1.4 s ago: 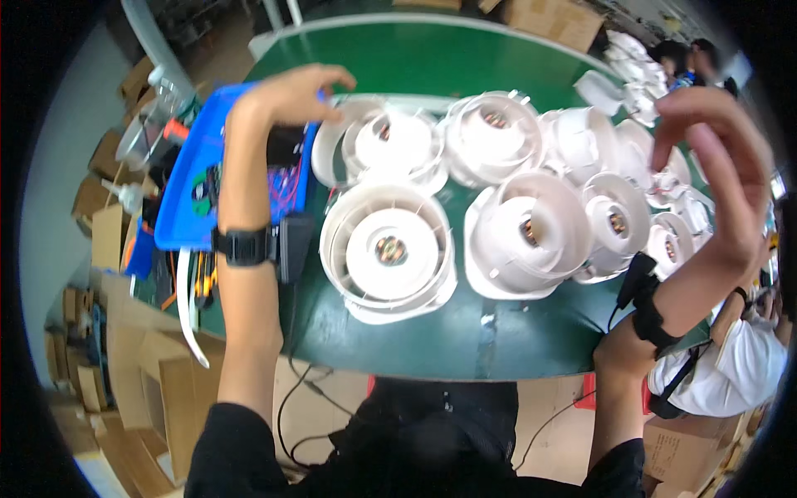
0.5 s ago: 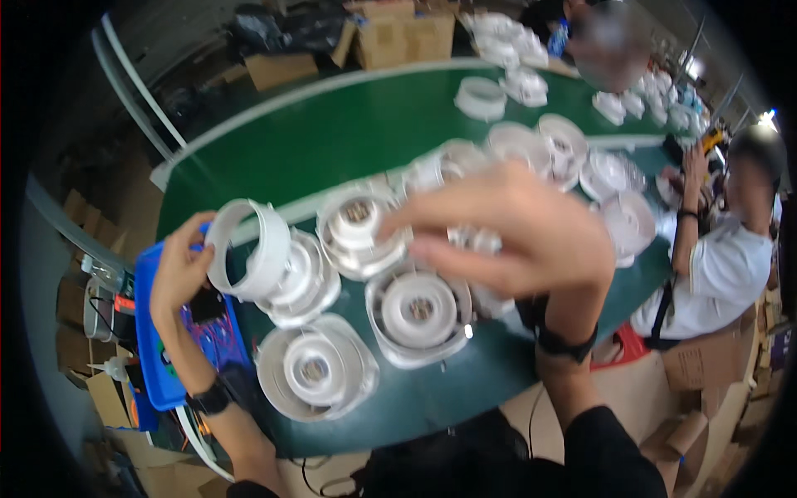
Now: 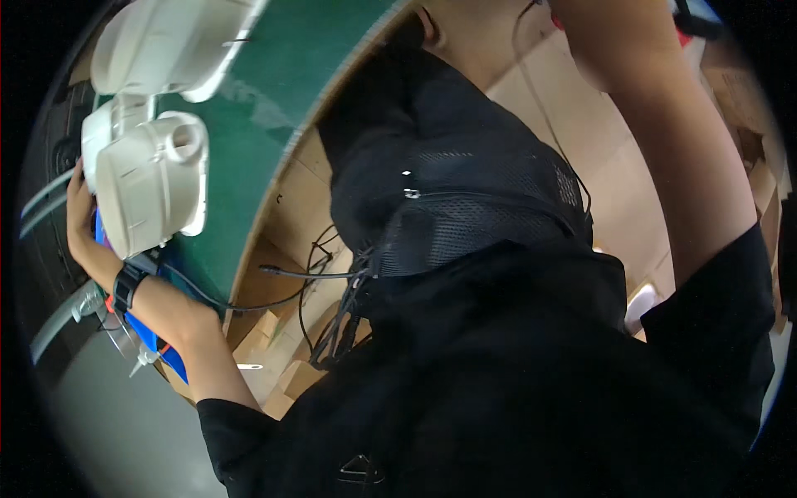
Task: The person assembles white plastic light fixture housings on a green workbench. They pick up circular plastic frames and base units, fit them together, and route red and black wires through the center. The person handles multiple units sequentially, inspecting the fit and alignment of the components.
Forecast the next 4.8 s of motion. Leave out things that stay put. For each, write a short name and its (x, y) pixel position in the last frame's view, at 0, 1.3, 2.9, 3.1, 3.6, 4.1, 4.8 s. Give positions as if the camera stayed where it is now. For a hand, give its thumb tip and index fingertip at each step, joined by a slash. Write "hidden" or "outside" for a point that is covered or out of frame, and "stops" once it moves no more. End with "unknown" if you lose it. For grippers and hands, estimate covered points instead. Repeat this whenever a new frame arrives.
white plastic ring frame with red wire: (110, 127) (156, 177) hidden hidden hidden hidden (82, 102)
white plastic base unit with motor: (131, 127) (131, 127) (131, 127) (131, 127) (139, 150) hidden hidden
left hand: (95, 175)/(94, 157) (139, 234)/(145, 217) unknown

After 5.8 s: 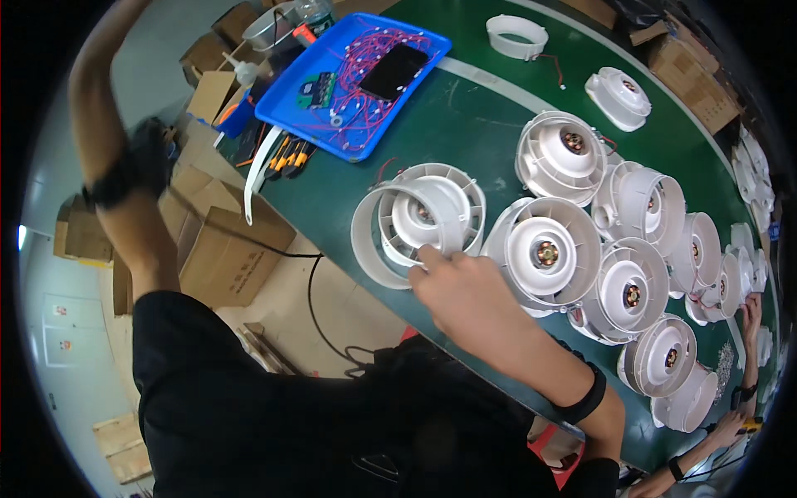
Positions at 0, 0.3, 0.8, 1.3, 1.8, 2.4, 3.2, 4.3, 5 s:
white plastic ring frame with red wire: (405, 234) (406, 230) (434, 223) (503, 162) (501, 145) (508, 125) (544, 231) (438, 328) (448, 341)
white plastic base unit with motor: (432, 214) (432, 214) (432, 214) (427, 234) (425, 236) (433, 219) (398, 159) (383, 176) (383, 174)
left hand: outside (312, 313)/(325, 299) (367, 179)/(372, 158) (418, 185)/(418, 187) (423, 186)/(429, 177) (420, 171)/(425, 170) (384, 202)/(400, 178) (399, 240)/(391, 191) (394, 225)/(393, 194)
right hand: (440, 295)/(433, 286) (429, 289)/(440, 281) (475, 263)/(490, 251) (594, 126)/(564, 168) (575, 126)/(557, 148) (587, 107)/(558, 130) (675, 200)/(646, 202) (414, 258)/(425, 244) (456, 281)/(463, 281)

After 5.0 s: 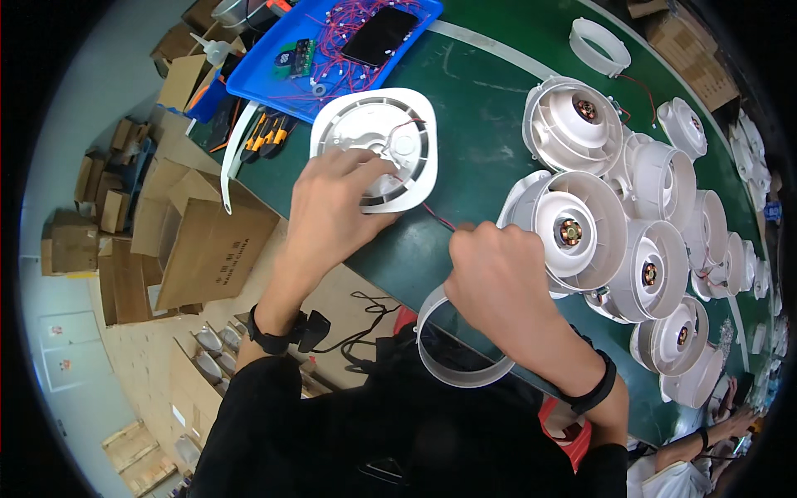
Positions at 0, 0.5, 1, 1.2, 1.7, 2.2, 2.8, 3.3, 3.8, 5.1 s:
white plastic ring frame with red wire: (466, 336) (468, 343) (471, 342) (472, 342) (443, 274) (656, 236) (658, 133) (649, 136) (675, 168) (696, 256)
white plastic base unit with motor: (374, 148) (386, 150) (395, 148) (397, 149) (394, 125) (481, 117) stops
left hand: (390, 206)/(388, 170) (407, 212)/(396, 177) (408, 212)/(410, 176) (411, 211)/(420, 176) (360, 103)/(369, 105) (437, 72)/(442, 58) (617, 67)/(663, 53) (658, 70)/(668, 32) (709, 233)/(717, 73) (726, 156)/(728, 104)
right hand: (468, 266)/(476, 267) (464, 271)/(472, 270) (445, 262)/(460, 262) (437, 239)/(452, 238) (622, 231)/(594, 255) unknown

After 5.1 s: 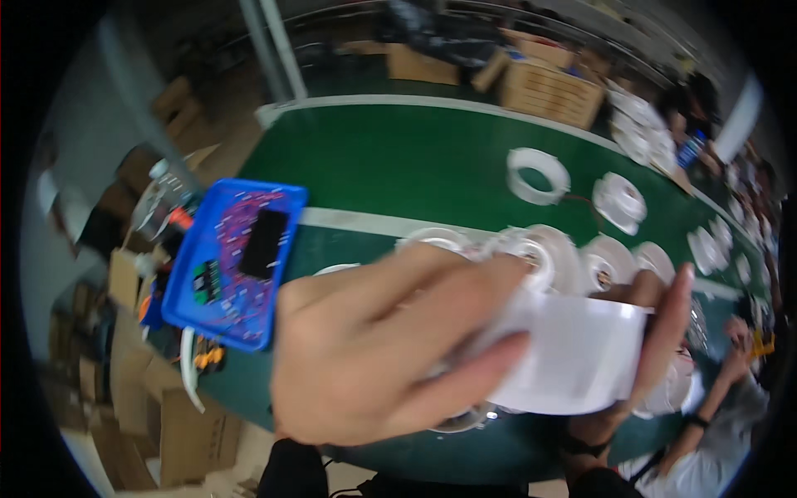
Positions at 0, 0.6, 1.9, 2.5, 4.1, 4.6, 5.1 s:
white plastic ring frame with red wire: (567, 349) (469, 280) (395, 149) stops
white plastic base unit with motor: (345, 316) (345, 316) (343, 271) (458, 171) (506, 169) stops
left hand: (490, 341)/(491, 271) (407, 309)/(424, 188) (322, 301)/(325, 216) (453, 185)/(452, 136) unknown
right hand: (673, 277)/(615, 292) (646, 266)/(600, 220) (481, 371)/(470, 324) (487, 375)/(475, 337) outside outside outside

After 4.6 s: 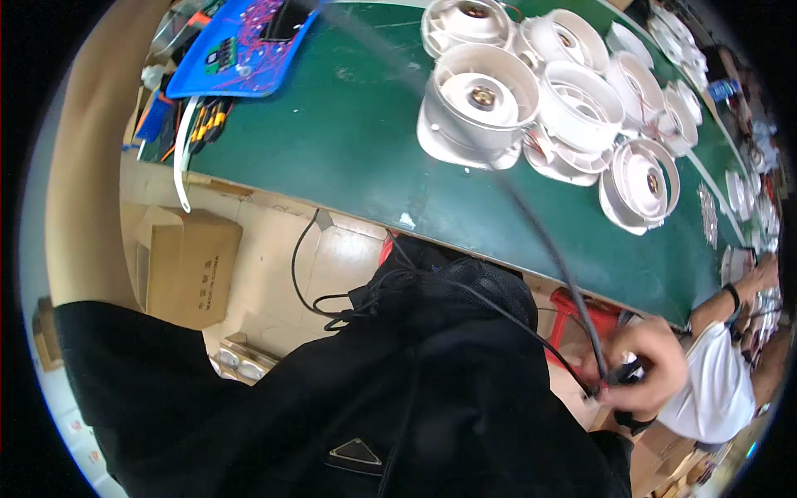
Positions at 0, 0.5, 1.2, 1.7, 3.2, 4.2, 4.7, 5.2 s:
white plastic ring frame with red wire: (483, 95) (483, 95) (493, 95) (483, 37) hidden hidden hidden hidden
right hand: (595, 402)/(608, 372) (611, 434)/(581, 400) (599, 82)/(574, 65) (539, 23)/(524, 11) outside outside outside (607, 15)/(584, 5)

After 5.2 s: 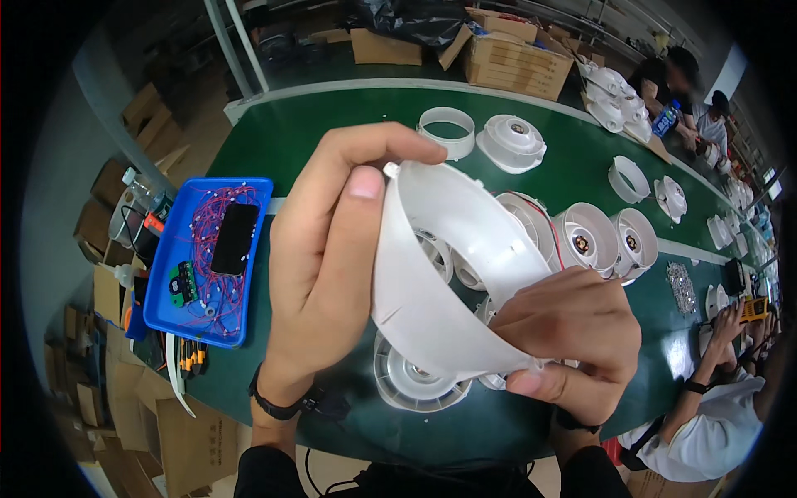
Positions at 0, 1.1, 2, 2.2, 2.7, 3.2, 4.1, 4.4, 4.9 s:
white plastic ring frame with red wire: (461, 271) (488, 231) (291, 145) (306, 144) stops
white plastic base unit with motor: (421, 371) (421, 371) (421, 371) (421, 371) (425, 363) (305, 366) (368, 132) (377, 131) (377, 131)
white plastic ring frame with red wire: (408, 268) (408, 268) (408, 268) (408, 268) (408, 268) (408, 268) (408, 268) (408, 268) (372, 260)
left hand: (368, 174)/(414, 144) (447, 289)/(485, 155) (309, 178)/(277, 155) (332, 182)/(328, 173) (375, 362)/(360, 328) (256, 379)/(258, 332) (347, 140)/(341, 131) (390, 191)/(397, 170) (370, 222)/(399, 212)
right hand: (509, 415)/(496, 351) (552, 219)/(537, 133) (527, 213)/(518, 148) (532, 219)/(508, 160) (571, 227)/(538, 175) (605, 253)/(575, 210) (472, 324)/(473, 298) (529, 265)/(509, 223) (503, 274)/(475, 219)

